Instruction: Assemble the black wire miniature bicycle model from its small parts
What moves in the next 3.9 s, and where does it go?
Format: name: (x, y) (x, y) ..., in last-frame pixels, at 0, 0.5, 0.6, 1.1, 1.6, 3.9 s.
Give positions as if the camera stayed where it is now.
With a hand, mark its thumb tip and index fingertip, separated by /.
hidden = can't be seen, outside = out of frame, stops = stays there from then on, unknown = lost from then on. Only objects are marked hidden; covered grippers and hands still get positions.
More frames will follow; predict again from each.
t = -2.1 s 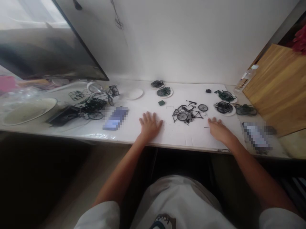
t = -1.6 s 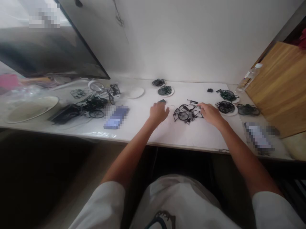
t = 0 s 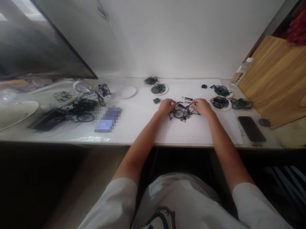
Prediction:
black miniature bicycle frame: (193, 111) (191, 109) (188, 105) (185, 102) (180, 103) (185, 102)
left hand: (176, 104)/(175, 104) (174, 102)/(174, 103) (172, 102)/(172, 102) (182, 104)/(179, 98) (178, 99)/(177, 100) unknown
right hand: (190, 107)/(191, 105) (189, 105)/(191, 105) (189, 102)/(191, 103) (186, 101)/(188, 104) (182, 103)/(187, 108) (184, 103)/(185, 106)

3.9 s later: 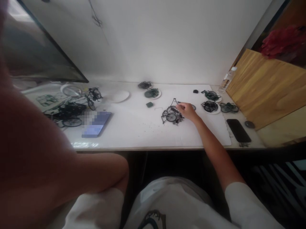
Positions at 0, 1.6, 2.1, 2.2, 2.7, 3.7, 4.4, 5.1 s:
black miniature bicycle frame: (175, 106) (176, 103) (179, 102) (178, 100) (167, 103) (169, 105) (174, 105) (175, 105)
right hand: (176, 106)/(177, 110) (178, 103)/(179, 108) (181, 99)/(179, 104) (181, 99)/(179, 103) (176, 113)/(183, 114) (178, 113)/(180, 114) (179, 103)/(180, 105) (180, 103)/(181, 105)

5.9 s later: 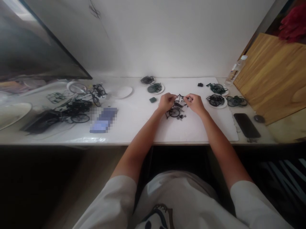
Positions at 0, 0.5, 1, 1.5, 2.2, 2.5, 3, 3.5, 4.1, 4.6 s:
black miniature bicycle frame: (179, 101) (181, 101) (181, 98) (181, 96) (175, 94) (170, 91) (168, 90) (167, 90) (169, 91) (172, 92)
left hand: (176, 96)/(177, 98) (179, 96)/(180, 97) (174, 90)/(181, 94) (178, 95)/(185, 94) (178, 94)/(181, 97) (173, 89)/(176, 92) (172, 90)/(174, 94) (173, 92)/(173, 92) (174, 94)/(175, 93) (176, 96)/(177, 96)
right hand: (183, 98)/(185, 100) (184, 98)/(185, 100) (185, 95)/(188, 98) (186, 96)/(188, 99) (181, 98)/(184, 102) (177, 106)/(184, 108) (184, 101)/(185, 103) (179, 108)/(178, 107) (179, 107)/(180, 107) (181, 98)/(181, 99)

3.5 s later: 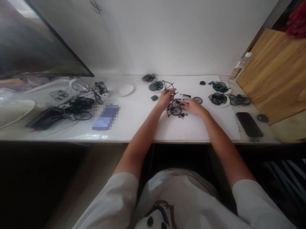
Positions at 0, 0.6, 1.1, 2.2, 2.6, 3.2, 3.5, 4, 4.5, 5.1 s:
black miniature bicycle frame: (169, 88) (171, 89) (174, 90) (174, 90) (175, 90) (176, 90) (173, 89) (172, 92) (169, 91) (168, 90)
left hand: (175, 90)/(175, 90) (176, 92)/(177, 91) (178, 94)/(179, 94) (179, 96)/(181, 94) (180, 97)/(183, 95) (180, 97)/(183, 95) (178, 94)/(182, 95) (180, 99)/(183, 95) (181, 94)/(181, 94) (177, 92)/(177, 95)
right hand: (181, 107)/(180, 105) (181, 106)/(181, 106) (183, 96)/(183, 97) (183, 97)/(186, 100) (184, 98)/(186, 100) (183, 98)/(185, 100) (182, 96)/(186, 100) (181, 95)/(185, 99) (184, 92)/(183, 98) (183, 94)/(183, 99)

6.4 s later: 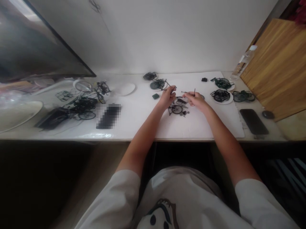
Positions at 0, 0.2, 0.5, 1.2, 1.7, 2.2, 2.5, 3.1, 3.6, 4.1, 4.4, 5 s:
black miniature bicycle frame: (166, 86) (166, 86) (166, 86) (168, 85) (167, 85) (165, 85) (164, 86) (166, 93) hidden hidden hidden (165, 95)
left hand: (175, 85)/(173, 88) (175, 85)/(172, 88) (175, 85)/(171, 89) (176, 86)/(175, 88) (174, 87)/(172, 89) (170, 92)/(169, 94) (170, 92)/(166, 92) (170, 95)/(165, 88) (171, 94)/(172, 94) (172, 95)/(173, 94) (172, 95)/(173, 94) (177, 100)/(181, 98)
right hand: (183, 92)/(184, 98) (183, 93)/(183, 98) (183, 93)/(183, 98) (182, 94)/(184, 96) (191, 94)/(191, 95) (190, 96)/(190, 98) (189, 97)/(189, 99) (189, 95)/(190, 98) (197, 98)/(194, 96) (192, 100)/(191, 95) (192, 100)/(191, 98) (191, 96)/(190, 97)

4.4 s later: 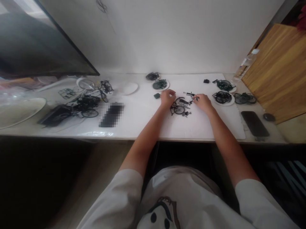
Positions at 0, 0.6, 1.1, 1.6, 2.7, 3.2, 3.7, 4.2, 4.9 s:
left hand: (174, 96)/(175, 94) (179, 101)/(183, 99) (176, 100)/(181, 98) (179, 101)/(184, 99) (163, 95)/(161, 109) unknown
right hand: (193, 101)/(193, 99) (193, 97)/(192, 98) (192, 97)/(192, 98) (191, 97)/(191, 98) (191, 98)/(191, 99) (190, 98)/(191, 99) (190, 97)/(191, 99) (191, 96)/(191, 97) (187, 99)/(187, 96)

